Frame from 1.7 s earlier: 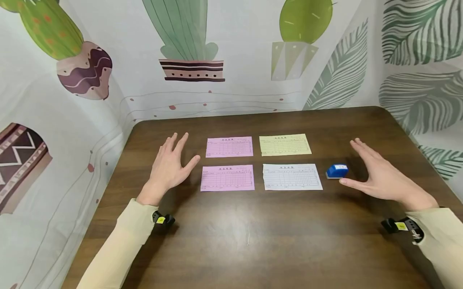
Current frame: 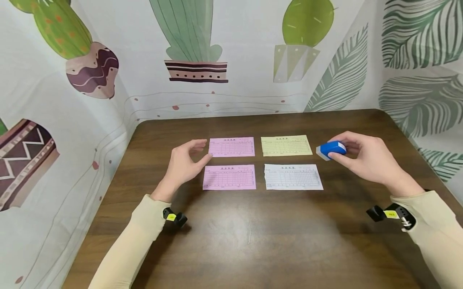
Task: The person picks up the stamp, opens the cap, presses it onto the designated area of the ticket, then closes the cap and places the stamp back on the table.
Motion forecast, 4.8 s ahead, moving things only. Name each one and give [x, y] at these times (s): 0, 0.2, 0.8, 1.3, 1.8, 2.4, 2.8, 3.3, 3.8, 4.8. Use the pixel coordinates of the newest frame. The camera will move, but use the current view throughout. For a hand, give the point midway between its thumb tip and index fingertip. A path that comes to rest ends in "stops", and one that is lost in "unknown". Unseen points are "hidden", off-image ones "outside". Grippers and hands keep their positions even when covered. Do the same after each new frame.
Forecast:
blue stamp: [333, 149] [327, 146] [307, 145] [300, 147] [296, 148] [293, 150] [292, 152] [298, 157] [301, 159] [335, 147]
gray stamp cap: [321, 153] [316, 152] [296, 150] [289, 151] [285, 152] [281, 155] [280, 155] [286, 159] [288, 160] [265, 162]
left hand: [209, 148] [215, 149] [239, 150] [253, 153] [272, 155] [282, 157] [285, 158] [291, 162] [294, 164] [267, 165]
right hand: [331, 151] [326, 148] [306, 146] [299, 148] [294, 149] [291, 152] [290, 155] [297, 161] [301, 163] [336, 149]

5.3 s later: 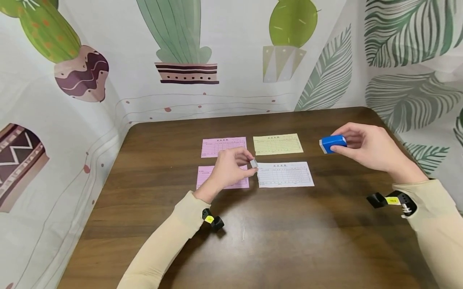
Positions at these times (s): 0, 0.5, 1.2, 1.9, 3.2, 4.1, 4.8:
blue stamp: [333, 144] [343, 139] [344, 138] [345, 137] [343, 138] [344, 141] [344, 143]
gray stamp cap: [254, 163] [255, 161] [270, 163] [290, 169] [321, 191] [326, 195] [327, 196]
left hand: [256, 166] [259, 163] [274, 165] [295, 171] [326, 193] [331, 199] [330, 200]
right hand: [335, 144] [345, 139] [346, 139] [347, 138] [344, 138] [345, 141] [346, 144]

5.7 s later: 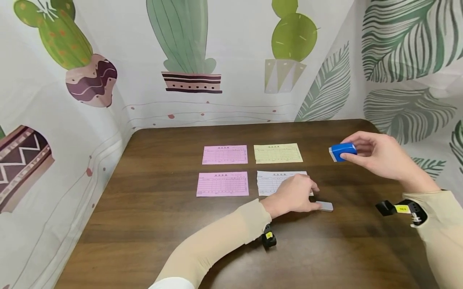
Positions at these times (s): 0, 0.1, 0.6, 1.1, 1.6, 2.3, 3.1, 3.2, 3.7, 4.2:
blue stamp: [343, 152] [343, 152] [337, 152] [334, 154] [327, 155] [324, 155] [321, 154] [321, 154] [312, 155] [295, 147]
left hand: [321, 200] [317, 196] [302, 188] [286, 177] [265, 164] [230, 148] [222, 148] [222, 149] [223, 154] [223, 153]
right hand: [344, 152] [344, 151] [338, 151] [336, 153] [329, 155] [326, 156] [323, 155] [322, 155] [312, 156] [295, 148]

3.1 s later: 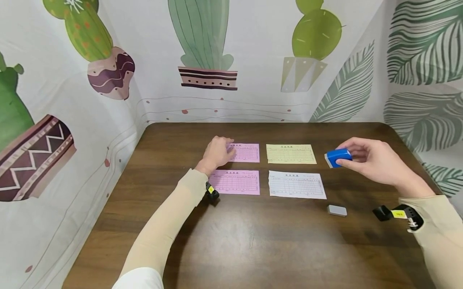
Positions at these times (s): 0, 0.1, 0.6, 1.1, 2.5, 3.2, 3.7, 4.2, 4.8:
blue stamp: [339, 157] [338, 157] [329, 157] [311, 148] [258, 151] [255, 154] stops
right hand: [340, 158] [339, 158] [329, 159] [311, 149] [255, 153] [253, 154] stops

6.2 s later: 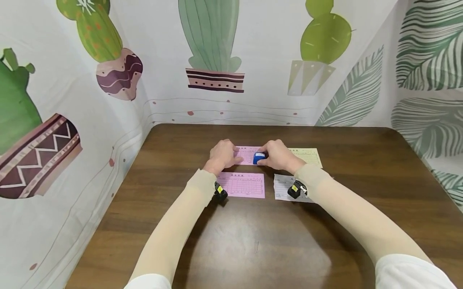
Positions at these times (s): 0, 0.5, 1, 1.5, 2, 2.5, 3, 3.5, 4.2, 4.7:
blue stamp: [259, 158] [260, 158] [260, 152] [266, 144] [280, 139] [299, 129] [307, 128] [313, 129] [321, 132] [325, 138]
left hand: [241, 155] [241, 156] [242, 155] [241, 155] [243, 154] [268, 150] [283, 155] [290, 158] stops
right hand: [257, 159] [258, 159] [259, 154] [264, 146] [279, 139] [298, 129] [307, 128] [312, 129] [320, 132] [323, 139]

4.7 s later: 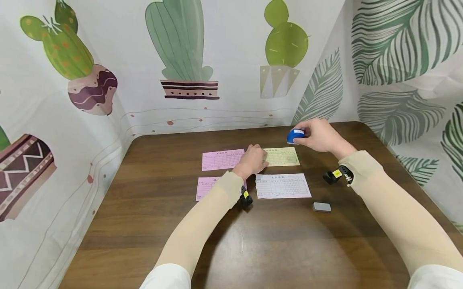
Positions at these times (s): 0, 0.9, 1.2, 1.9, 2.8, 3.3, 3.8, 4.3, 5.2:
blue stamp: [296, 136] [295, 155] [294, 157] [293, 159] [293, 158] [293, 159] [293, 159] [293, 159] [295, 147]
right hand: [295, 137] [294, 156] [293, 159] [293, 159] [293, 160] [292, 160] [292, 160] [292, 160] [295, 149]

